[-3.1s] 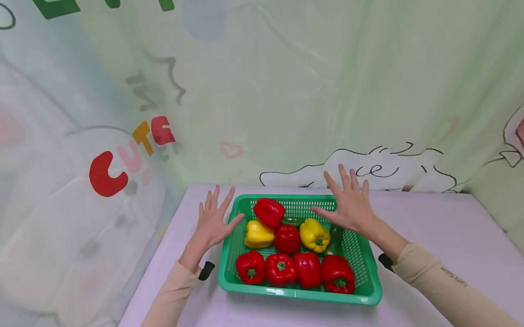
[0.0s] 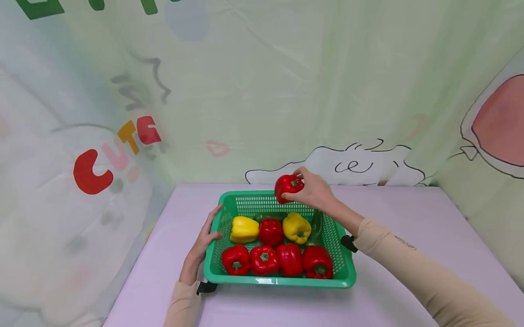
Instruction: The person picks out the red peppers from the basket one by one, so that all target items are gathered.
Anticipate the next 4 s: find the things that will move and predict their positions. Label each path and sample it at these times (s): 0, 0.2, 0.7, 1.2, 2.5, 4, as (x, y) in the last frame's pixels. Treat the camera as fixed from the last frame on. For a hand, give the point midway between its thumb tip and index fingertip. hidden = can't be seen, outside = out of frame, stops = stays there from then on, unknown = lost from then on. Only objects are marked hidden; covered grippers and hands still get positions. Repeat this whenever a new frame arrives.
red bell pepper: (288, 188) (307, 181) (349, 182) (364, 203) (364, 210) (364, 210)
right hand: (302, 185) (319, 180) (362, 180) (377, 201) (346, 190) (276, 225)

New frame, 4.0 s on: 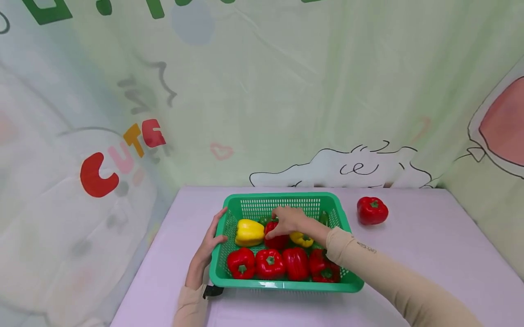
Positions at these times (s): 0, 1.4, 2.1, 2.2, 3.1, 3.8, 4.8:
red bell pepper: (276, 234) (297, 197) (334, 193) (338, 194) (347, 203) (355, 211) (373, 228)
right hand: (281, 227) (311, 191) (349, 186) (352, 187) (364, 197) (363, 205) (386, 226)

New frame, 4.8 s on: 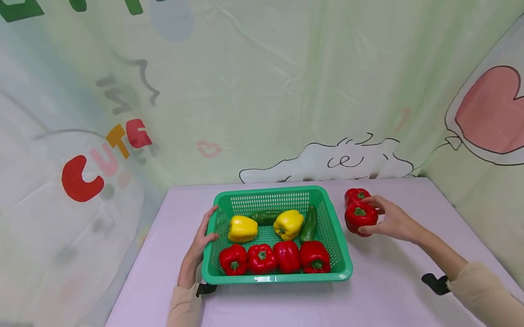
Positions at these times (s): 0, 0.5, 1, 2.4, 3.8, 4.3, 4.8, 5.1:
red bell pepper: (360, 218) (366, 226) (365, 228) (368, 225) stops
red bell pepper: (261, 259) (261, 259) (261, 259) (261, 259) (261, 259) (262, 257) (266, 244) (273, 234)
right hand: (372, 216) (376, 225) (377, 228) (375, 205) (276, 252) (270, 255) (275, 242) (283, 232)

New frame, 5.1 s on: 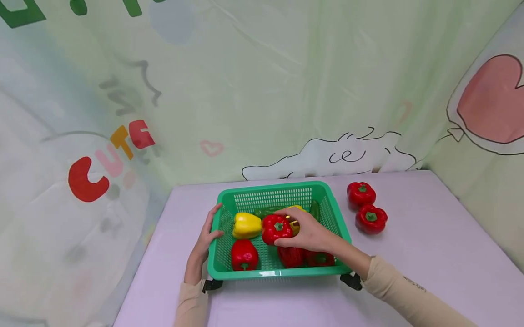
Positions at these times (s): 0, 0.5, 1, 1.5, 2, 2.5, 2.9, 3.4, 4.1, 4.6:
red bell pepper: (277, 230) (300, 214) (336, 206) (364, 213) (375, 232) (378, 243) stops
right hand: (287, 228) (312, 212) (350, 203) (378, 210) (387, 228) (388, 241) (391, 245) (392, 242) (395, 232) (370, 220)

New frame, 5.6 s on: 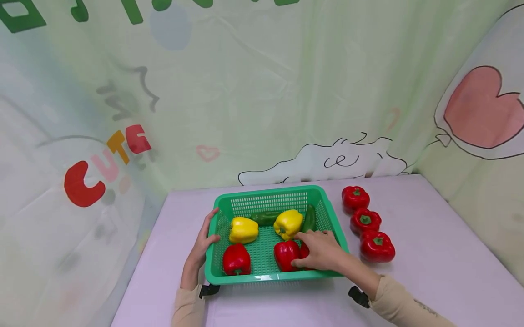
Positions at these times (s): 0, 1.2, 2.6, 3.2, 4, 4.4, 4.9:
red bell pepper: (309, 253) (310, 253) (289, 245) (289, 246) (302, 230) (308, 215) (320, 194)
right hand: (306, 251) (319, 254) (301, 242) (299, 245) (315, 228) (324, 212) (336, 192)

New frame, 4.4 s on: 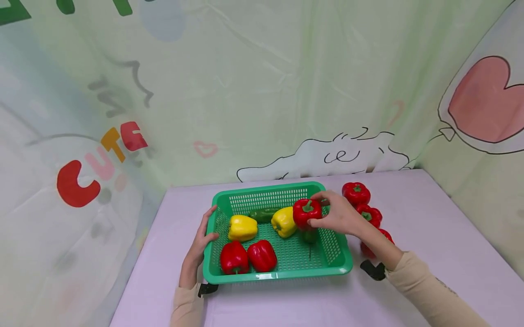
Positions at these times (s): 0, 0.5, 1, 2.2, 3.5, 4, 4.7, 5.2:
red bell pepper: (307, 213) (321, 192) (343, 171) (382, 185) (383, 194) (381, 201) stops
right hand: (323, 210) (336, 189) (359, 169) (397, 183) (397, 192) (405, 183) (367, 175) (326, 193)

